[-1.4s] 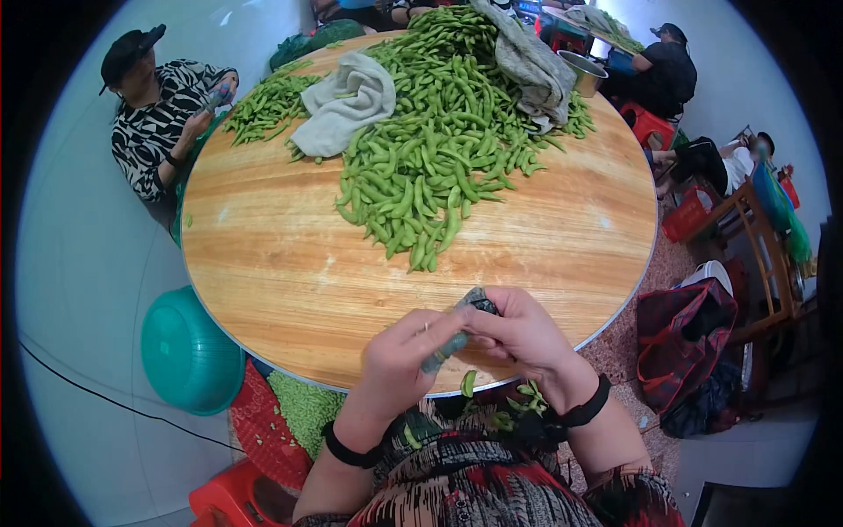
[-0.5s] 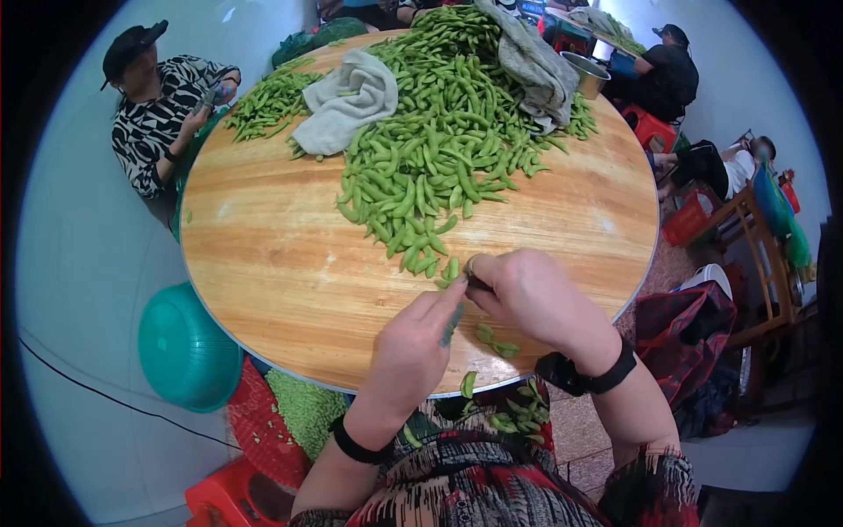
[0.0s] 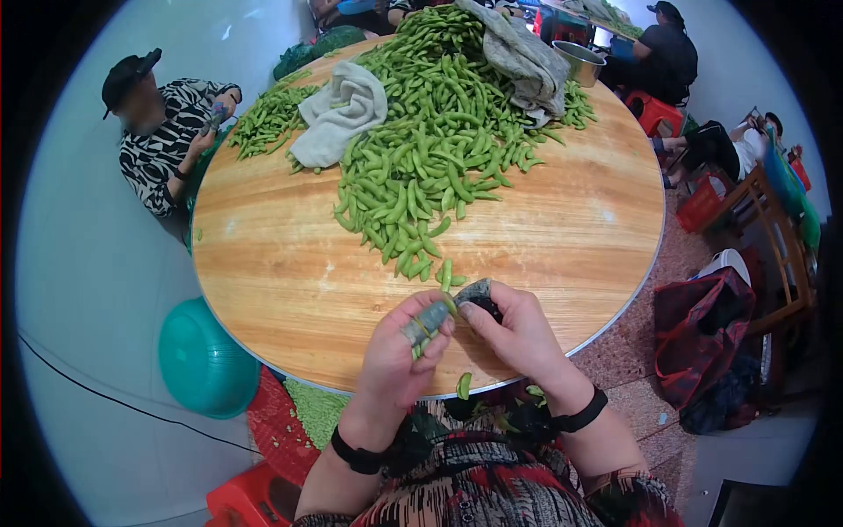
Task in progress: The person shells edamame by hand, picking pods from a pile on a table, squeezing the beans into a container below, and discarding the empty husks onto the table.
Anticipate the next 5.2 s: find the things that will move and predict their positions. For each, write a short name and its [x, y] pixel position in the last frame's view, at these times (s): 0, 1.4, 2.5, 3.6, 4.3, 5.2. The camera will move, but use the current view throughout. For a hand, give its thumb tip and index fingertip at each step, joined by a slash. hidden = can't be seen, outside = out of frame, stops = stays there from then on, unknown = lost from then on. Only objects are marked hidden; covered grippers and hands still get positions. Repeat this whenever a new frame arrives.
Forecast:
green edamame pod: [447, 274] [447, 291] hidden hidden hidden hidden
green edamame pod: hidden hidden [435, 281] [428, 323] [391, 337] hidden
green edamame pod: hidden hidden hidden [448, 285] [461, 282] [429, 335]
left hand: [432, 311]/[441, 296] [445, 303]/[440, 263] [403, 316]/[407, 307] [412, 331]/[416, 317] [370, 314]/[378, 290] [420, 318]/[422, 307]
right hand: [464, 310]/[463, 303] [470, 294]/[463, 308] [457, 290]/[468, 282] [444, 321]/[441, 342] [455, 315]/[489, 315] [445, 325]/[441, 346]

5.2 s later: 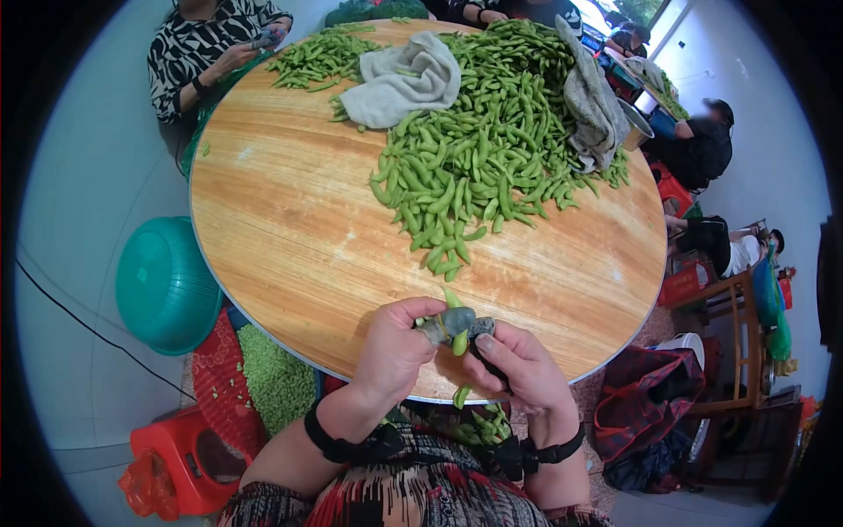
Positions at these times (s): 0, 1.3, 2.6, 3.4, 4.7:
green edamame pod: [453, 299] [446, 287] [416, 347] [416, 347] hidden
left hand: [455, 322]/[459, 312] [437, 293]/[444, 257] [273, 316]/[275, 294] [382, 345]/[394, 306] [457, 327]/[460, 298]
right hand: [482, 337]/[470, 355] [453, 298]/[459, 311] [486, 340]/[498, 337] [475, 312]/[473, 314] [480, 323]/[471, 327]

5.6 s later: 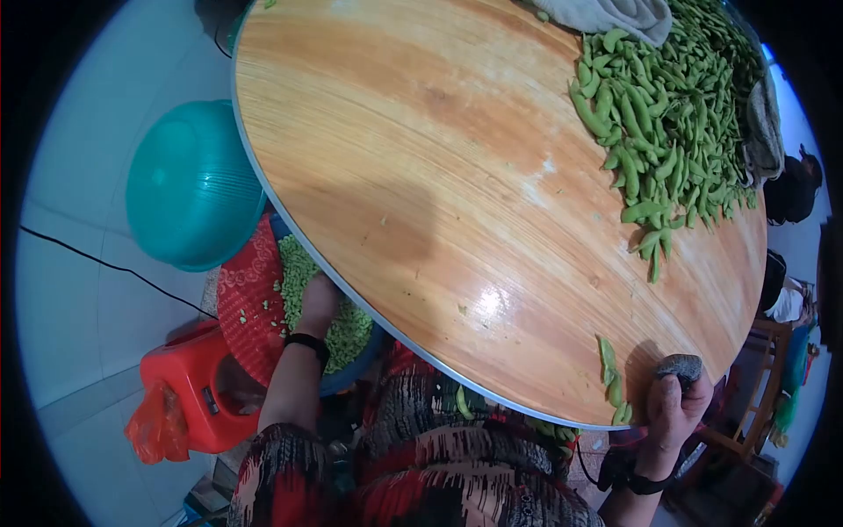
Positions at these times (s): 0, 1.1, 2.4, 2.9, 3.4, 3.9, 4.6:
green edamame pod: hidden [677, 269] [684, 348] hidden hidden hidden hidden
green edamame pod: hidden hidden [699, 264] [682, 268] [728, 388] [720, 398] [707, 374]
left hand: [340, 282]/[343, 278] [584, 495]/[603, 460] [678, 354]/[684, 324] [655, 411]/[668, 400] [716, 355]/[716, 347] [716, 371]/[705, 375] [687, 366]/[719, 318]
right hand: [667, 378]/[663, 372] [676, 289]/[686, 291] [693, 364]/[686, 365] [682, 288]/[683, 281] [721, 396]/[697, 420] [711, 382]/[703, 409] [714, 351]/[696, 349]

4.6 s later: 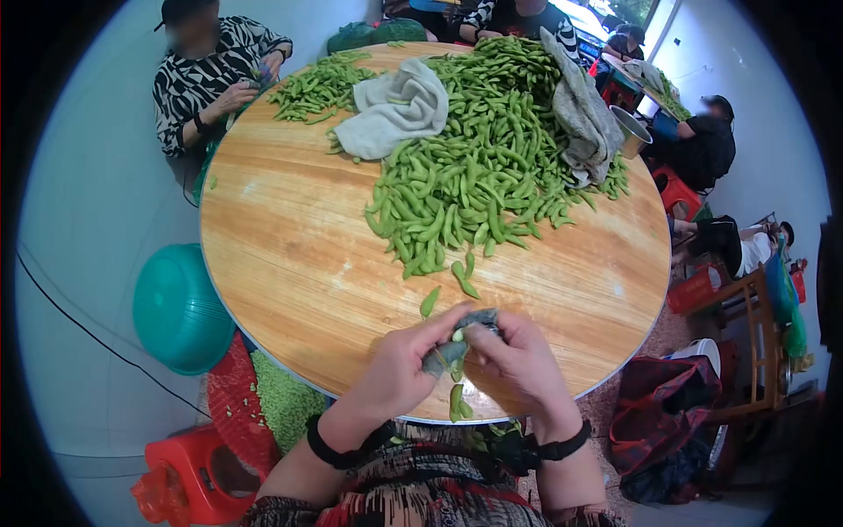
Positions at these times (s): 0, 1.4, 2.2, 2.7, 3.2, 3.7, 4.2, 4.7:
green edamame pod: [429, 302] [437, 348] [458, 366] hidden hidden hidden hidden hidden
green edamame pod: [464, 279] [464, 279] [466, 279] [426, 326] [434, 329] [444, 315] [448, 355] [445, 347]
left hand: [454, 348]/[464, 305] [429, 334]/[430, 331] [438, 353]/[455, 335] [443, 344]/[447, 320] [447, 339]/[453, 335] [449, 347]/[451, 326] [431, 360]/[447, 326] [431, 333]/[439, 324]
right hand: [472, 329]/[465, 335] [454, 350]/[457, 375] [475, 288]/[489, 288] [487, 326]/[479, 347] [476, 356]/[471, 378] [468, 348]/[463, 360] [460, 360]/[469, 349] [465, 360]/[462, 366]

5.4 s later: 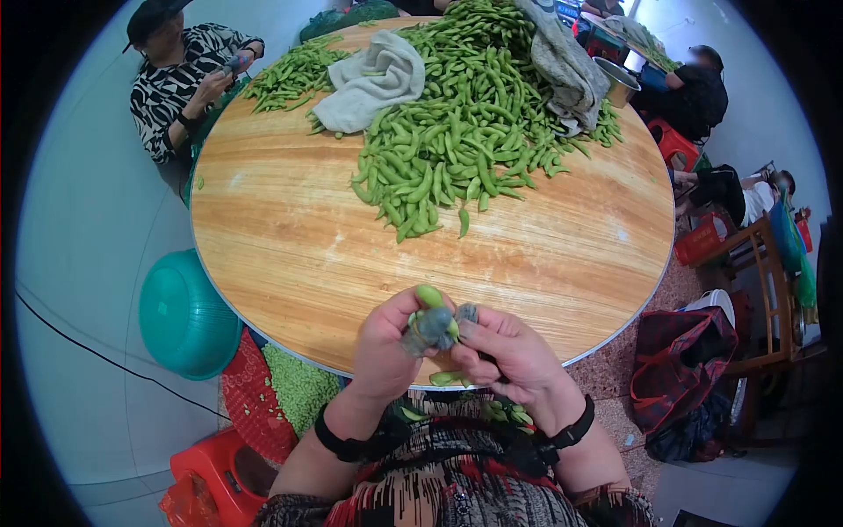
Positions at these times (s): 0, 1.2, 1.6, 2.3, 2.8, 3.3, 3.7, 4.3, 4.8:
green edamame pod: [464, 221] [453, 294] [449, 314] [452, 322] hidden hidden hidden hidden hidden
left hand: [452, 325]/[451, 323] [449, 328]/[449, 292] [437, 303]/[434, 290] [447, 307]/[443, 305] [466, 315]/[460, 308] [453, 338]/[440, 296] [439, 332]/[442, 321] [450, 351]/[453, 338] [421, 318]/[431, 290]
right hand: [466, 325]/[456, 341] [464, 299]/[459, 314] [472, 309]/[469, 340] [474, 322]/[476, 351] [480, 312]/[478, 329] [477, 336]/[481, 321] [466, 339]/[468, 358] [472, 334]/[471, 356] [456, 329]/[466, 328]

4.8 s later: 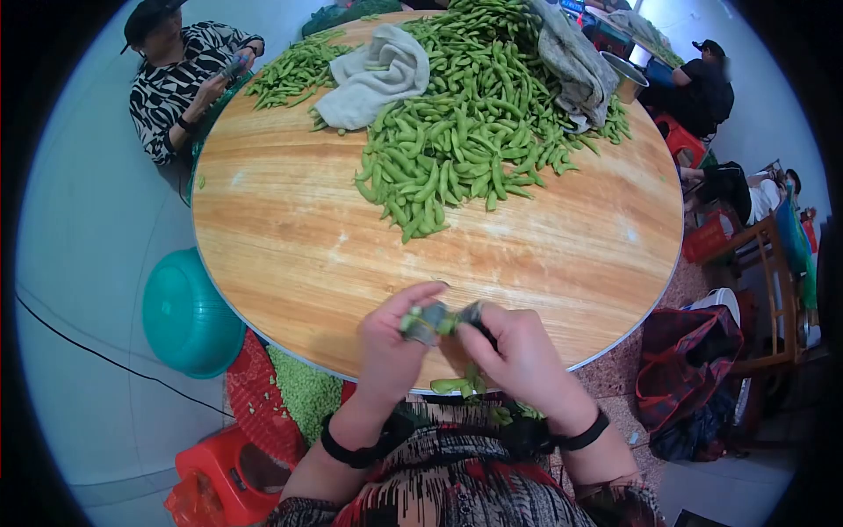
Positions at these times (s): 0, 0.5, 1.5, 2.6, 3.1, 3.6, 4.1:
green edamame pod: hidden [434, 243] [446, 317] [435, 289] [450, 284] [465, 291] [454, 304]
left hand: [427, 322]/[438, 293] [239, 351]/[232, 330] [429, 309]/[432, 296] [451, 313]/[457, 298] [438, 319]/[438, 258] [462, 327]/[466, 268] [441, 317]/[446, 290]
right hand: [463, 334]/[474, 333] [455, 250]/[461, 240] [468, 324]/[474, 354] [461, 313]/[453, 329] [455, 291]/[466, 297] [467, 303]/[471, 306] [464, 276]/[462, 290]

